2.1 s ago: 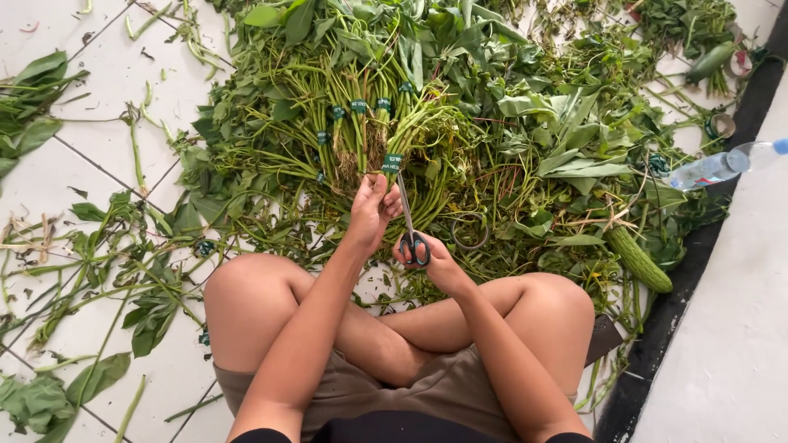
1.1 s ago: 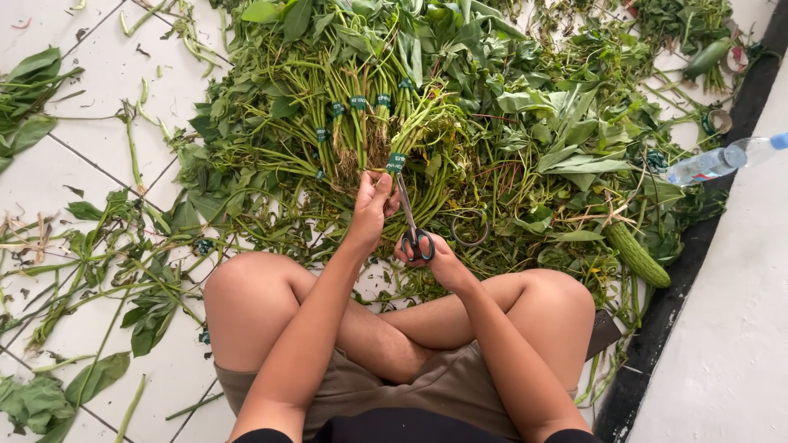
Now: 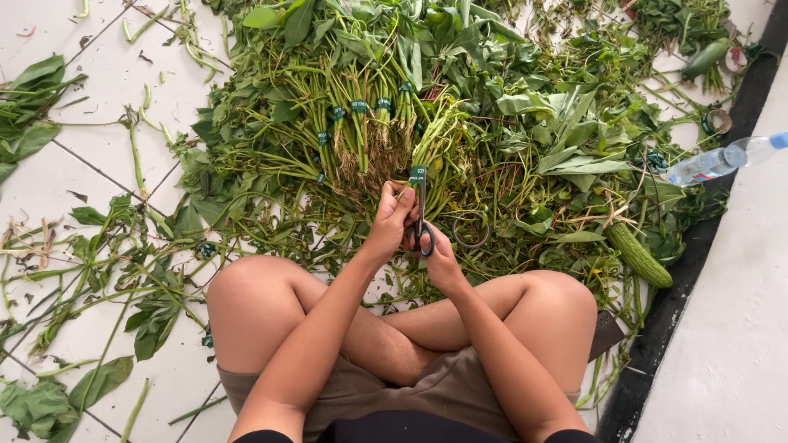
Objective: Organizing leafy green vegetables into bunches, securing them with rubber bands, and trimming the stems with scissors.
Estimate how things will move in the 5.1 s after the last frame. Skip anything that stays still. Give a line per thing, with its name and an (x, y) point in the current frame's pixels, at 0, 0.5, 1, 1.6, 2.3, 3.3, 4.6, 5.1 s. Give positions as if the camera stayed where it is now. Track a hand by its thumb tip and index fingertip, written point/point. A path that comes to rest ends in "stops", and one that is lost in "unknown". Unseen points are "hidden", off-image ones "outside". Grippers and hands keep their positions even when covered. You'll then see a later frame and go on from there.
black and blue handled scissors: (421, 221) (424, 220) (436, 219) (429, 245) stops
small bunch of pale green stems: (432, 140) (436, 139) (422, 138) (433, 157) (452, 185) (434, 190) (442, 183) (442, 183)
green printed tape band: (417, 175) (421, 174) (402, 171) (414, 188) (429, 206) (453, 200) (417, 221) (415, 221)
left hand: (408, 188)/(409, 193) (412, 190)/(412, 192) (393, 182)/(394, 188) (404, 197)/(402, 202) (419, 215)/(413, 214) (393, 214)/(377, 199) (413, 229)/(409, 224) (411, 225)/(407, 225)
right hand: (425, 229)/(408, 244) (432, 225)/(414, 241) (434, 218)/(434, 234) (435, 253)/(455, 267) (434, 214)/(435, 218) (461, 192)/(458, 196) (420, 226)/(424, 230) (417, 224)/(422, 226)

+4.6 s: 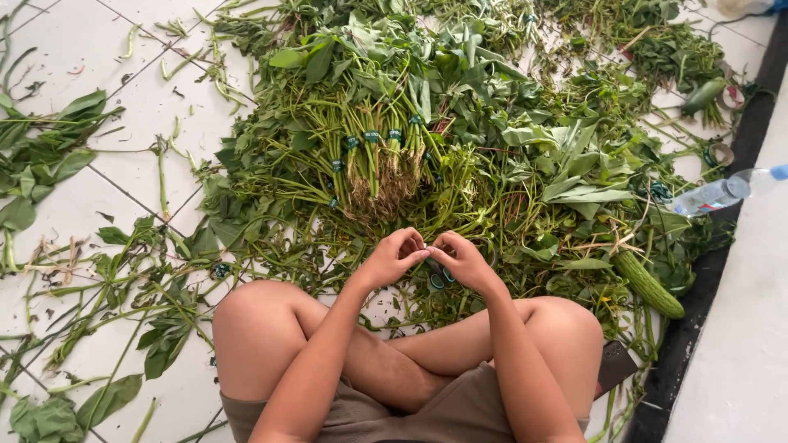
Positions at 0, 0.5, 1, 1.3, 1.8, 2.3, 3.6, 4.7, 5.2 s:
left hand: (425, 255)/(421, 251) (423, 252)/(419, 252) (424, 252)/(421, 250) (422, 247)/(410, 233) (418, 239)/(416, 236) (422, 244)/(417, 243) (416, 251)/(416, 245) (422, 254)/(420, 248) (424, 257)/(419, 251)
right hand: (431, 253)/(436, 257) (429, 251)/(433, 253) (427, 248)/(430, 244) (428, 245)/(430, 238) (431, 240)/(430, 235) (430, 237)/(429, 235) (422, 248)/(425, 240) (429, 253)/(427, 248) (429, 250)/(429, 249)

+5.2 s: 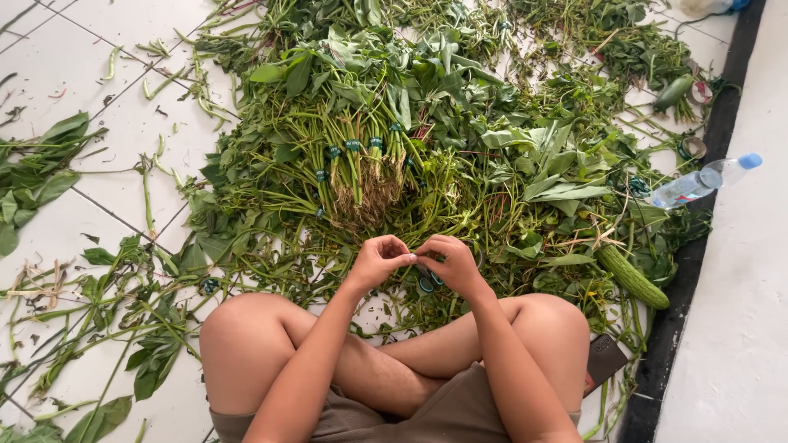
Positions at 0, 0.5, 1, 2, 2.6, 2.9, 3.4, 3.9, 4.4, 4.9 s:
right hand: (417, 255)/(418, 253) (414, 253)/(409, 246) (415, 254)/(412, 248) (419, 259)/(424, 258) (416, 268)/(428, 264) (413, 273)/(428, 263) (418, 253)/(420, 260) (411, 261)/(413, 257) stops

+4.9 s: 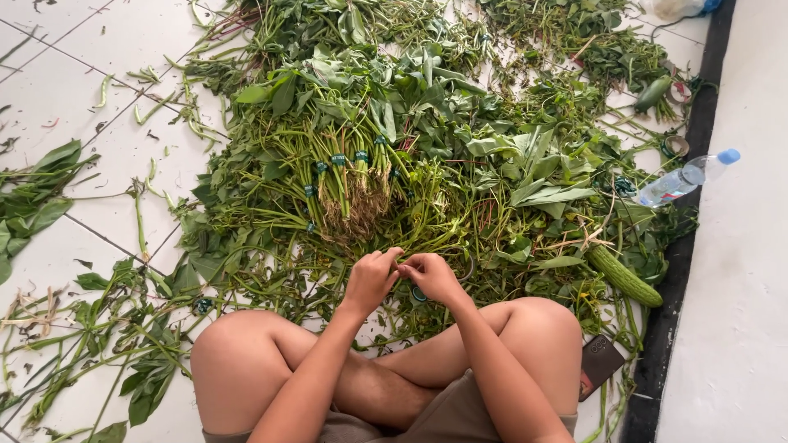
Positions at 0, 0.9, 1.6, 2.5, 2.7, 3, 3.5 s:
left hand: (395, 274)/(399, 254) (398, 269)/(397, 264) (399, 258)/(398, 257) stops
right hand: (405, 270)/(403, 274) (404, 263)/(400, 265) (407, 249)/(402, 263) (403, 259)/(406, 243) (402, 261)/(404, 244) (404, 263)/(403, 243) (412, 261)/(403, 242)

